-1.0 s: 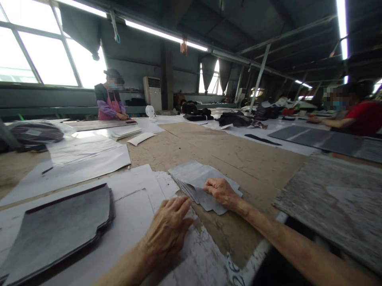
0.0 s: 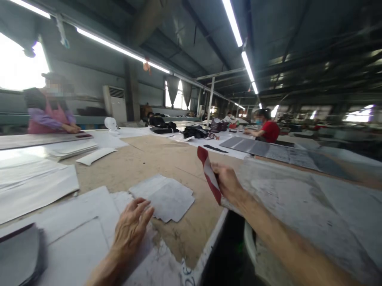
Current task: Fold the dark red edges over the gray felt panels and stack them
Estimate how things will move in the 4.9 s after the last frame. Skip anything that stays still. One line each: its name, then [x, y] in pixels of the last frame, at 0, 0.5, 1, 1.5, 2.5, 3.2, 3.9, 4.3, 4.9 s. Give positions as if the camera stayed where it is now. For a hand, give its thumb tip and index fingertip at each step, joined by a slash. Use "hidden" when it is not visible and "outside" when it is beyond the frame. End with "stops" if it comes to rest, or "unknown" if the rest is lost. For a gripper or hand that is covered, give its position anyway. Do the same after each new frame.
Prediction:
gray felt panel with dark red edge: [137, 256] outside hidden outside outside hidden outside outside outside
left hand: [150, 208]/[153, 207] outside outside outside outside outside outside outside outside

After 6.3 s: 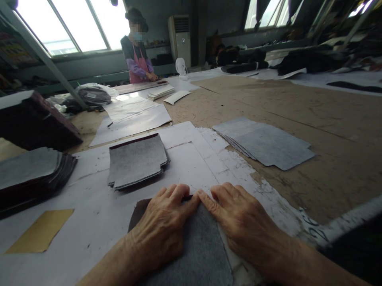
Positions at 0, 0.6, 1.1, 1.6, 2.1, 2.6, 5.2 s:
gray felt panel with dark red edge: [188, 246] [175, 248] [172, 245] [162, 242] [160, 240] [151, 240] [161, 234]
left hand: [181, 219]/[202, 196] [152, 203]/[166, 190] [140, 204]/[157, 202] [129, 212]/[148, 206] [133, 212]/[147, 207] [115, 228]/[135, 219] [109, 235]/[116, 234]

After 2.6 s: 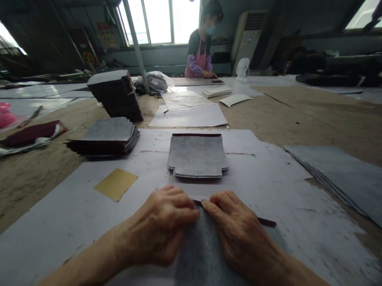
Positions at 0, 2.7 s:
left hand: [184, 219]/[202, 219] [181, 225]/[181, 224]
right hand: [220, 216]/[202, 211] [256, 226]/[253, 235]

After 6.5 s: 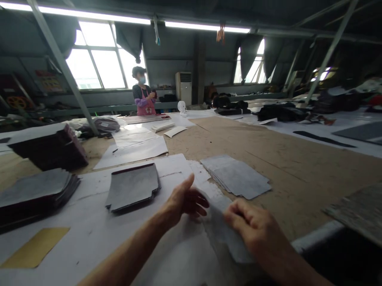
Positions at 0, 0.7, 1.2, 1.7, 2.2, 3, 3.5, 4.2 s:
gray felt panel with dark red edge: [226, 224] [149, 281] [151, 263] [156, 243] [147, 264] [150, 263] [150, 266] [142, 276]
left hand: [194, 177]/[205, 201] [129, 244]/[144, 230] [135, 231]/[147, 236] [138, 232]/[154, 228] [138, 233]/[153, 226] [136, 233]/[153, 227] [137, 234]/[154, 229] [139, 235]/[153, 233]
right hand: [216, 219]/[222, 233] [168, 228]/[159, 219] [168, 223]/[164, 227] [170, 227]/[165, 223] [169, 227]/[162, 224] [179, 224]/[172, 227] [185, 222]/[181, 225] [164, 228]/[154, 228]

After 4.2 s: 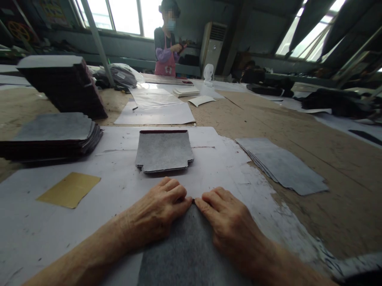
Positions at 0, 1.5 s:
gray felt panel with dark red edge: [188, 248] [177, 244]
left hand: [181, 206]/[195, 206] [146, 201]/[156, 209]
right hand: [214, 207]/[198, 202] [189, 209]/[169, 199]

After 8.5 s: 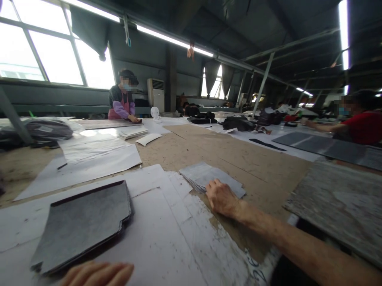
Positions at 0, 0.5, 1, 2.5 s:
gray felt panel with dark red edge: [213, 178] [218, 177] [243, 213] outside
thin stack of gray felt panels: [211, 180] [218, 179] [238, 221] [242, 230]
right hand: [206, 195]/[208, 193] [234, 194]/[231, 193] [246, 242]/[239, 235] [217, 267]/[216, 271]

